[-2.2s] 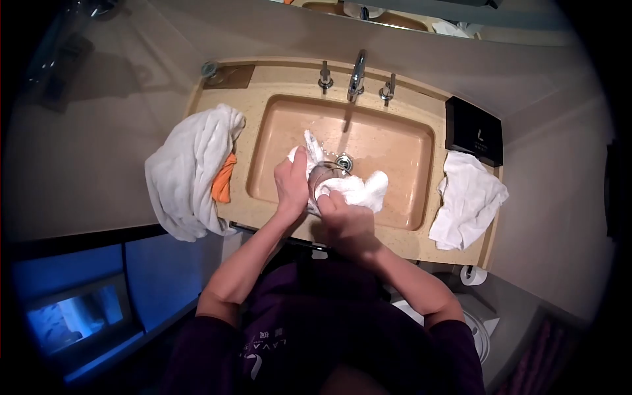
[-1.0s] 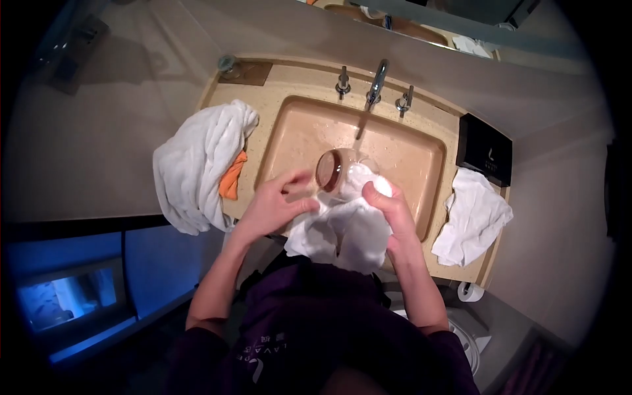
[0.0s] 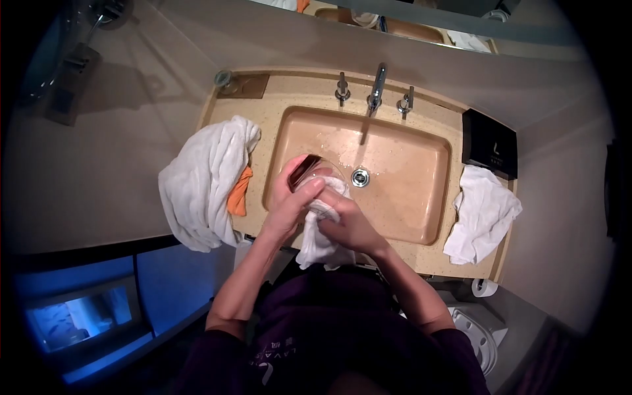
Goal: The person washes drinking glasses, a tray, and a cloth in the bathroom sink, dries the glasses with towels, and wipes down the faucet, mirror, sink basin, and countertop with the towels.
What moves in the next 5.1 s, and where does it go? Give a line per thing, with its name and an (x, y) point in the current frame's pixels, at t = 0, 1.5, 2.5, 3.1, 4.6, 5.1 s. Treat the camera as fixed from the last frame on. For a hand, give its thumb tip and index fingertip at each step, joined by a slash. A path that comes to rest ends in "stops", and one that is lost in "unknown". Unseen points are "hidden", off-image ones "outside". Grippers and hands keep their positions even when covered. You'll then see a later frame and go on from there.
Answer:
amber drinking glass: (316, 178) (249, 78) stops
white hand towel: (322, 232) (330, 179) (338, 76) (520, 82) (383, 121) (323, 240)
left hand: (318, 178)/(313, 157) (255, 88)/(248, 64) (333, 95)/(362, 109) (491, 136)/(499, 131) (344, 148)/(359, 128) (328, 225)/(324, 212)
right hand: (322, 218)/(305, 188) (349, 167)/(349, 168) (301, 27)/(292, 19) outside (422, 129)/(408, 107) (382, 185)/(393, 166)

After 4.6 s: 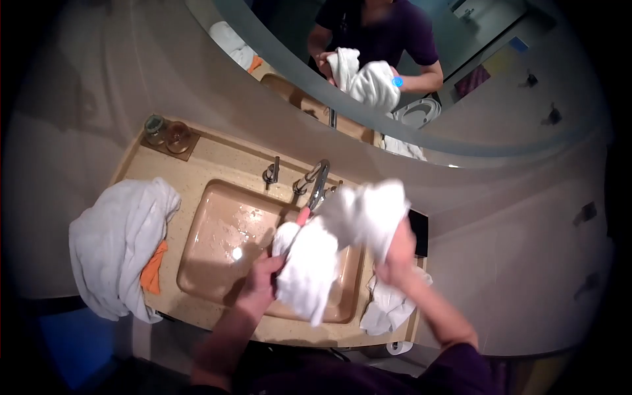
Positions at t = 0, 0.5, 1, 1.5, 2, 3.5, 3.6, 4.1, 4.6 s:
white hand towel: (331, 232) (259, 335) (288, 328) (250, 319) (271, 315) (280, 67) (288, 27) (464, 141) (438, 288)
left hand: (287, 254)/(300, 232) (263, 321)/(255, 307) (289, 323)/(286, 323) (260, 326)/(255, 323) (226, 321)/(246, 289) (221, 115)/(243, 89) (221, 86)/(234, 57) (440, 181)/(444, 172) (414, 272)/(411, 258)
right hand: (367, 244)/(361, 224) (298, 270)/(310, 251) (327, 287)/(323, 274) (316, 88)/(322, 38) (278, 300)/(253, 229) (277, 119)/(265, 105) (258, 66)/(238, 37) (463, 176)/(460, 166) (494, 274)/(500, 253)

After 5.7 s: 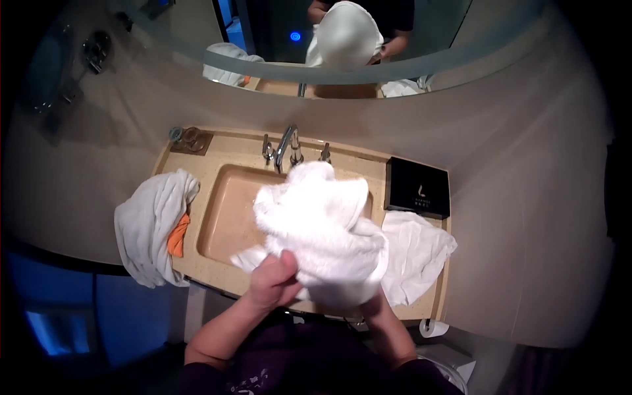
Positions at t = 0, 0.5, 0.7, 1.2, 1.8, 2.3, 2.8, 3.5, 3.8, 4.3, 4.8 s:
white hand towel: (318, 232) (317, 122) (285, 114) (333, 105) (204, 116) (259, 229) (263, 208) (291, 152) (291, 207) (290, 216) (263, 218)
left hand: (280, 250)/(312, 217) (292, 104)/(295, 110) (262, 104)/(267, 104) (283, 101)/(289, 102) (169, 171)/(169, 156) (170, 218)/(195, 201) (209, 171)/(227, 165) (302, 128)/(301, 117) (252, 185)/(264, 179) (210, 184)/(241, 182) (214, 217)/(221, 195)
right hand: (350, 239)/(340, 233) (351, 93)/(364, 90) (310, 96)/(314, 85) (401, 72)/(415, 66) (191, 81)/(190, 69) (362, 232)/(334, 217) (330, 233)/(318, 223) (309, 144)/(322, 143) (331, 207)/(333, 201) (353, 230)/(344, 218) (321, 246)/(322, 223)

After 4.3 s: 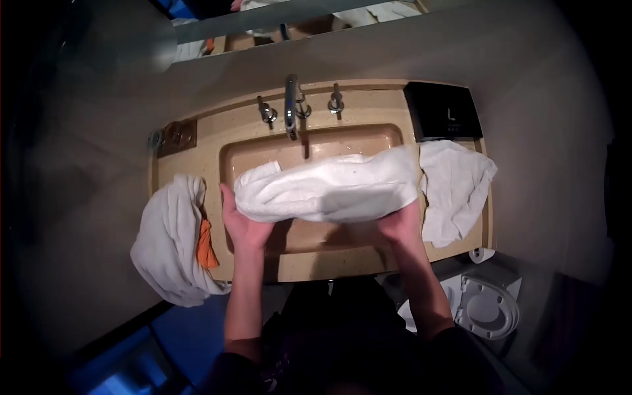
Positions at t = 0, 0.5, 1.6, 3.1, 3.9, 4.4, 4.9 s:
white hand towel: (328, 190) (296, 202) (278, 116) (279, 126) (322, 108) (323, 106) (307, 110)
left hand: (218, 187)/(253, 168) (238, 223)/(235, 191) (256, 119)/(252, 113) (260, 134)/(259, 127) (294, 120)/(293, 115) (295, 106)/(294, 101) (292, 107)/(294, 93)
right hand: (403, 184)/(387, 171) (378, 217)/(366, 185) (280, 129)/(280, 133) (287, 141)/(279, 136) (300, 116)/(296, 108) (303, 107)/(302, 107) (313, 114)/(302, 93)

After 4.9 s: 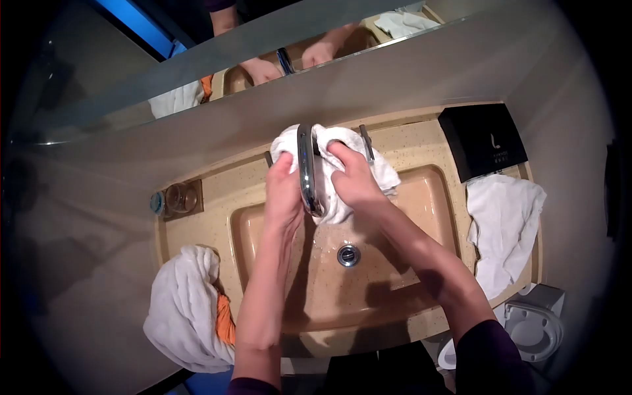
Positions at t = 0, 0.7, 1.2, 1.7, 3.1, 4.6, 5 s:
white hand towel: (331, 168) (350, 211) (371, 151) (383, 148) (371, 201) (452, 225) (513, 161)
black box with logo: (483, 141) (483, 141) (483, 141) (483, 141) (483, 141) (485, 139) (504, 135)
left hand: (310, 167)/(310, 146) (320, 207)/(319, 206) (346, 176)/(346, 162) (358, 156)/(344, 150) (351, 224)/(352, 208) (446, 208)/(440, 190) (510, 190)/(530, 171)
right hand: (339, 171)/(321, 144) (377, 252)/(370, 254) (384, 155)/(371, 146) (371, 150)/(366, 143) (386, 218)/(382, 209) (501, 150)/(498, 157) (511, 186)/(513, 179)

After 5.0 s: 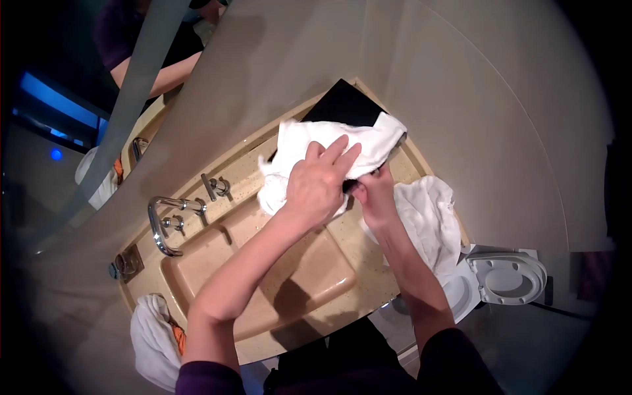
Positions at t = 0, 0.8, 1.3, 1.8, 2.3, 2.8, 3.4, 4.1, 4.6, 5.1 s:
white hand towel: (326, 153) (322, 113) (309, 233) (280, 301) (246, 297) (231, 303) (226, 249) (230, 275) (213, 275) (286, 266)
black box with logo: (341, 118) (398, 224) (393, 206) (340, 130) (337, 124) stops
left hand: (334, 183)/(357, 152) (355, 107)/(356, 98) (345, 264)/(352, 251) (280, 320)/(285, 303) (240, 301)/(236, 287) (183, 318)/(190, 304) (212, 273)/(203, 257) (236, 325)/(226, 321) (263, 306)/(254, 297) (280, 306)/(283, 292)
right hand: (354, 171)/(367, 158) (422, 251)/(422, 229) (430, 218)/(417, 206) (354, 138)/(355, 136) (340, 164)/(358, 179) (283, 267)/(281, 248) (269, 235)/(259, 216) (238, 254)/(227, 247) (212, 279)/(201, 278) (304, 246)/(303, 236)

